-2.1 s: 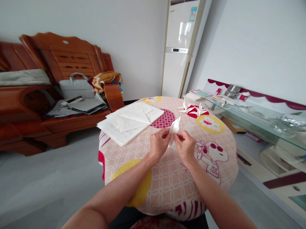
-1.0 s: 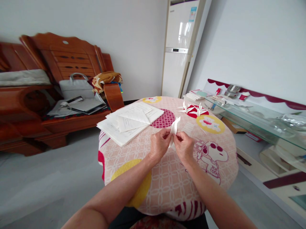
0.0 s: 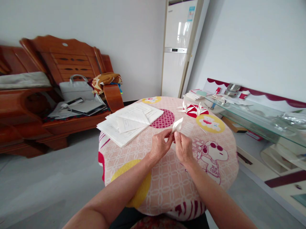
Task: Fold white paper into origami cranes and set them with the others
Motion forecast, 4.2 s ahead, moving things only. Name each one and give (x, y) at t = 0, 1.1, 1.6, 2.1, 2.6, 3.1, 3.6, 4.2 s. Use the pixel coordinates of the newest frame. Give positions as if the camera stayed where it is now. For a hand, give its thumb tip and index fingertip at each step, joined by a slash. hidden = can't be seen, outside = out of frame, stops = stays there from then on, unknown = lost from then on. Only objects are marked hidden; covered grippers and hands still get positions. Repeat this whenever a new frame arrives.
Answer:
partly folded white paper crane: (176, 127) (171, 131) (171, 131) (173, 130) (172, 134) (171, 137) (170, 142) (168, 146)
left hand: (173, 135)/(176, 132) (170, 131)/(168, 132) (170, 132)/(168, 133) (172, 133)/(170, 134) (174, 136)/(169, 138) (174, 137)/(173, 139) (175, 142)/(176, 143) (173, 146)/(175, 147)
right hand: (176, 133)/(172, 140) (177, 135)/(174, 134) (175, 134)/(174, 136) (175, 135)/(175, 135) (174, 137)/(175, 139) (173, 136)/(176, 140) (175, 137)/(177, 136) (176, 140)/(176, 138)

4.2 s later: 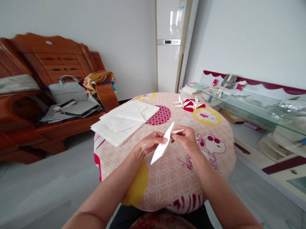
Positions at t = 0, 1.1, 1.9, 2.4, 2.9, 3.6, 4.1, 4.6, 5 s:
partly folded white paper crane: (163, 142) (166, 139) (165, 138) (166, 137) (165, 136) (163, 126) (164, 133) stops
left hand: (168, 143)/(171, 144) (171, 139)/(170, 139) (169, 136)/(168, 137) (169, 134)/(167, 137) (169, 132)/(165, 139) (170, 130)/(169, 132) (166, 129)/(165, 132) (165, 130)/(165, 132) (165, 130)/(168, 131)
right hand: (171, 137)/(171, 135) (170, 132)/(170, 136) (168, 134)/(168, 137) (168, 135)/(169, 138) (167, 135)/(167, 139) (169, 134)/(167, 137) (168, 134)/(167, 134) (166, 135)/(165, 134) (164, 136)/(165, 130)

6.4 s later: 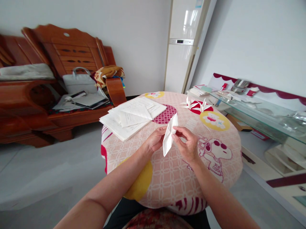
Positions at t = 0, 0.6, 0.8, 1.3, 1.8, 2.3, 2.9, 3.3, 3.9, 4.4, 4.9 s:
partly folded white paper crane: (170, 134) (169, 134) (169, 134) (175, 127) (175, 129) (179, 132) (171, 128) (172, 133) stops
left hand: (172, 131)/(175, 131) (171, 128)/(171, 132) (173, 128)/(169, 135) (175, 131)/(172, 134) (174, 133)/(174, 132) (174, 136)/(175, 133) (172, 130)/(170, 124) (171, 129)/(170, 127) (173, 130)/(171, 128) (174, 133)/(170, 130) (175, 134)/(170, 131)
right hand: (174, 136)/(173, 129) (174, 135)/(172, 130) (175, 134)/(173, 131) (176, 134)/(175, 134) (177, 135)/(176, 134) (177, 136)/(175, 133) (180, 132)/(178, 131) (175, 134)/(175, 137) (176, 134)/(176, 138) (175, 135)/(176, 141) (175, 136)/(177, 141)

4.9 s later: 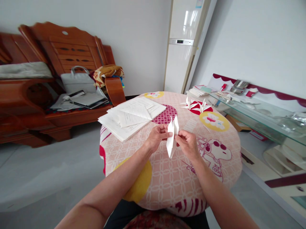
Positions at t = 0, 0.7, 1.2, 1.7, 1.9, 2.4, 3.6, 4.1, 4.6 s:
partly folded white paper crane: (172, 136) (172, 137) (170, 136) (168, 139) (168, 140) (168, 140) (165, 134) (166, 138) (167, 138)
left hand: (175, 135)/(170, 131) (174, 135)/(172, 128) (173, 132)/(171, 127) (171, 129)/(166, 133) (170, 129)/(166, 132) (169, 128)/(166, 131) (168, 130)/(165, 130) (170, 134)/(168, 133) (168, 135)/(167, 133)
right hand: (175, 136)/(177, 142) (173, 136)/(175, 142) (170, 139)/(172, 144) (168, 142)/(171, 148) (168, 143)/(170, 148) (168, 142)/(170, 147) (171, 137)/(169, 133) (171, 140)/(162, 138) (170, 139)/(165, 139)

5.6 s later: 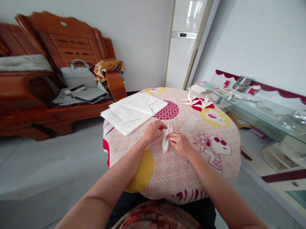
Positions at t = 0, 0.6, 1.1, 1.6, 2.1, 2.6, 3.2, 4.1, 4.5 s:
left hand: (163, 133)/(168, 131) (162, 141)/(168, 140) (165, 136)/(167, 137) (165, 134)/(163, 137) (165, 133)/(163, 136) (165, 134)/(162, 138) (165, 138)/(164, 141) (166, 135)/(163, 137) (166, 135)/(164, 136)
right hand: (169, 140)/(166, 144) (171, 139)/(169, 143) (170, 136)/(170, 139) (171, 136)/(174, 141) (171, 136)/(173, 141) (170, 136)/(171, 140) (170, 141)/(172, 145) (171, 138)/(172, 142) (172, 138)/(171, 137)

